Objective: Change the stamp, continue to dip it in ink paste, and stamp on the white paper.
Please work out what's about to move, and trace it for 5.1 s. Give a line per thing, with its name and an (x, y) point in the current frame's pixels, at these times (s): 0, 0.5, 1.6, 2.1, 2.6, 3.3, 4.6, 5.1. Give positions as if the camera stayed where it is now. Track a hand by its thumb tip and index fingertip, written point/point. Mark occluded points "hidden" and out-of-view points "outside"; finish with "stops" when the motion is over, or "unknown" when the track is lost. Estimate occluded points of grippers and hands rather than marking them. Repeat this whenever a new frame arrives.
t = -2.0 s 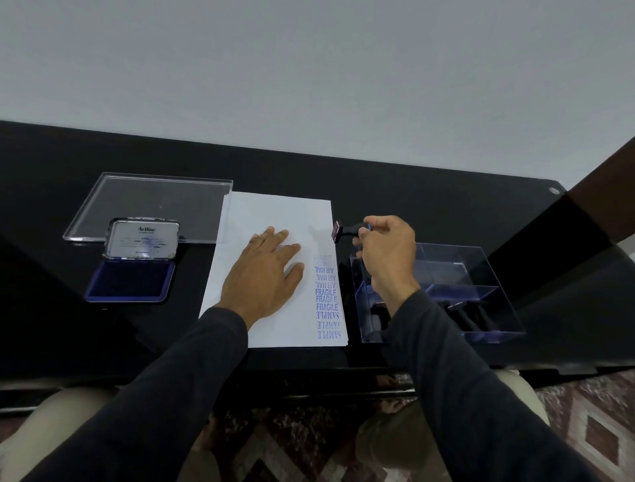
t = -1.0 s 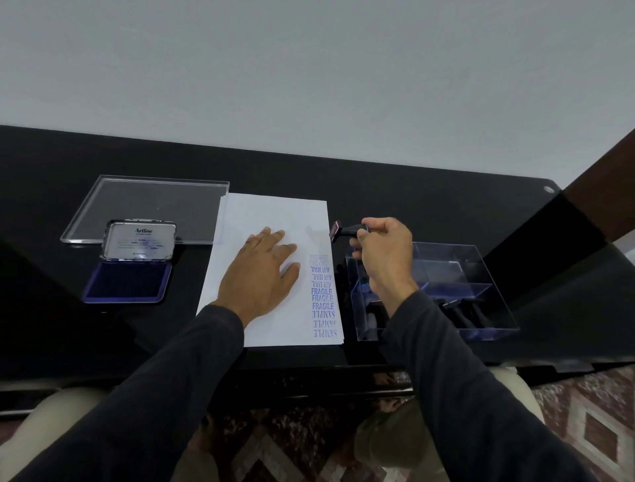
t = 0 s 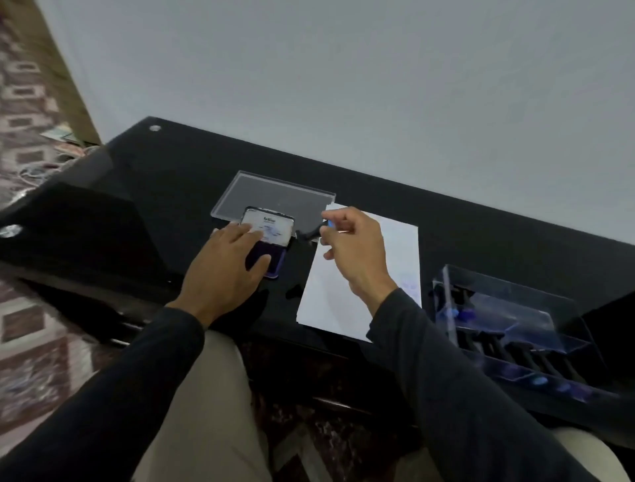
black rubber stamp with light blue cap: (314, 232) (257, 235) (256, 244) stops
left hand: (265, 257)/(259, 231) (225, 265)/(216, 237) (226, 266)/(219, 247) (226, 267)/(218, 246) (226, 266)/(218, 246) (226, 265)/(218, 246) (226, 266)/(219, 243) (227, 264)/(220, 239)
right hand: (328, 229)/(324, 215) (259, 236)/(255, 224) (254, 242)/(252, 236) (255, 244)/(255, 239) (253, 239)/(250, 230) (253, 241)/(252, 229) stops

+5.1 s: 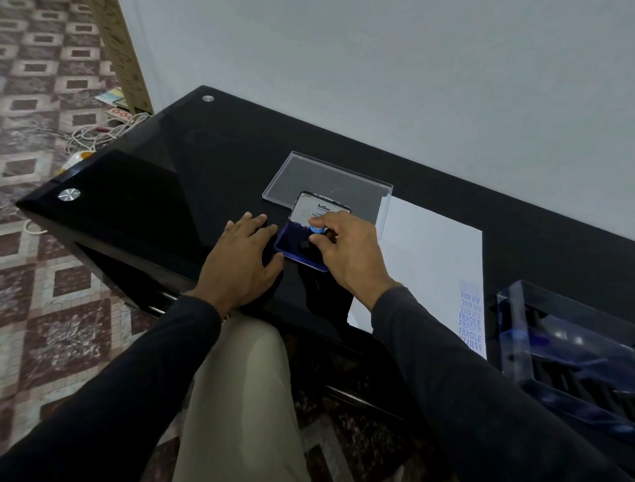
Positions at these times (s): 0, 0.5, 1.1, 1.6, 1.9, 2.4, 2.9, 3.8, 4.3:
black rubber stamp with light blue cap: (315, 234) (409, 242) (496, 268) (487, 269) (484, 269) (482, 269) stops
left hand: (280, 252)/(273, 224) (374, 253)/(370, 222) (460, 275)/(453, 245) (455, 272)/(450, 249) (449, 275)/(442, 254) stops
right hand: (315, 235)/(314, 220) (414, 239)/(414, 222) (501, 262)/(506, 246) (492, 263)/(493, 250) (488, 263)/(491, 251) (487, 264)/(488, 254) (486, 266)/(487, 257) (483, 266)/(482, 262) (486, 270)/(484, 271)

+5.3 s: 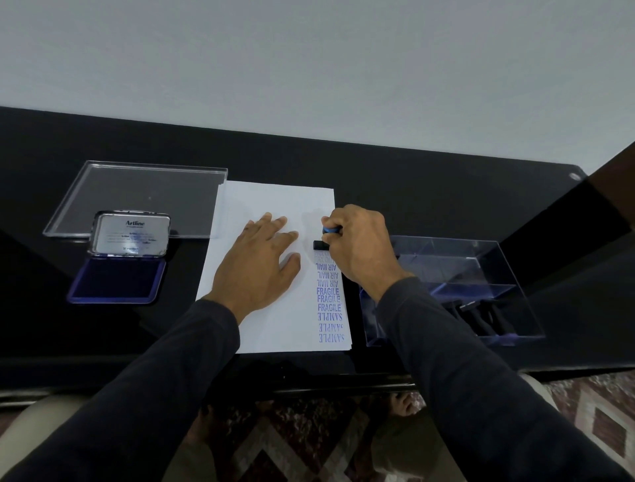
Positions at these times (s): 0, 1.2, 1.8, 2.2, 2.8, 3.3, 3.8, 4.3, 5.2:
black rubber stamp with light blue cap: (324, 238) (325, 236) (349, 222) (357, 227) (438, 251) (478, 260) (467, 265) (471, 270) (476, 278)
left hand: (297, 252)/(292, 229) (296, 251)/(293, 228) (297, 251)/(292, 229) (299, 252)/(294, 227) (392, 271)/(390, 240) (450, 272)/(448, 244) (461, 272)/(455, 246) (461, 273)/(454, 245) (352, 272)/(347, 247)
right hand: (331, 234)/(328, 230) (330, 230)/(328, 225) (366, 215)/(367, 203) (376, 224)/(378, 210) (470, 253)/(473, 239) (508, 264)/(510, 254) (499, 270)/(497, 275) (487, 262)/(489, 264) (397, 269)/(392, 270)

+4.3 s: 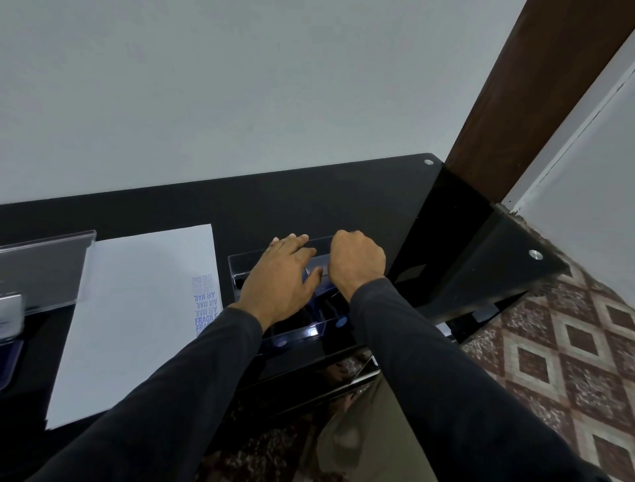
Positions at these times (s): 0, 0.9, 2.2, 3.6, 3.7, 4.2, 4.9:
black rubber stamp with purple cap: hidden hidden (254, 272) outside outside outside outside
left hand: (318, 267)/(313, 245) (223, 295)/(218, 273) (223, 298)/(218, 282) outside outside outside outside
right hand: (340, 252)/(340, 253) (257, 280)/(259, 282) (261, 269)/(254, 260) outside outside outside outside

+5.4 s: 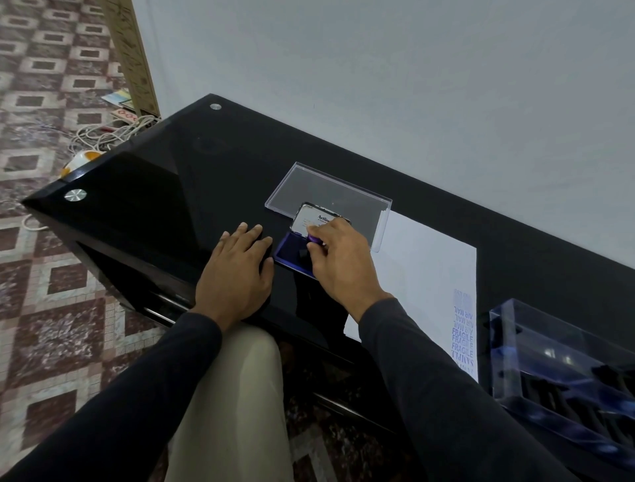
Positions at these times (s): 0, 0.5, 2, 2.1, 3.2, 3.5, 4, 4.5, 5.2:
black rubber stamp with purple cap: (311, 244) (307, 246) (307, 244) (307, 244) (307, 245) (312, 243) (310, 244) (317, 242) (449, 273)
left hand: (269, 259)/(266, 237) (269, 258)/(266, 237) (269, 258)/(266, 237) (268, 258)/(266, 238) (269, 259)/(266, 237) (269, 259)/(267, 237) (269, 258)/(267, 237) (279, 255)/(275, 228) (411, 276)/(410, 250)
right hand: (312, 240)/(311, 227) (317, 241)/(312, 231) (315, 240)/(311, 229) (316, 238)/(310, 227) (314, 240)/(312, 231) (313, 243)/(311, 229) (312, 245)/(311, 233) (323, 242)/(319, 228) (456, 268)/(458, 250)

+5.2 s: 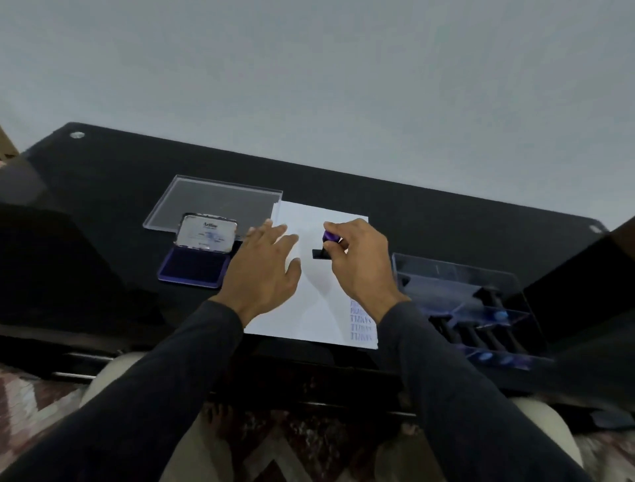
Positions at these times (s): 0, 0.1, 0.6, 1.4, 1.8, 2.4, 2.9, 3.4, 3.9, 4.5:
black rubber stamp with purple cap: (325, 245) (341, 244) (368, 240) (363, 246) stops
left hand: (298, 258)/(294, 233) (313, 256)/(309, 233) (341, 254)/(336, 233) (334, 256)/(329, 239) stops
right hand: (329, 240)/(329, 223) (345, 239)/(345, 224) (373, 235)/(374, 222) (367, 239)/(368, 232) (366, 238)/(366, 232) (366, 239)/(367, 233) (365, 243)/(364, 234) (364, 236)/(365, 225) (364, 242)/(364, 233) (363, 242)/(364, 232)

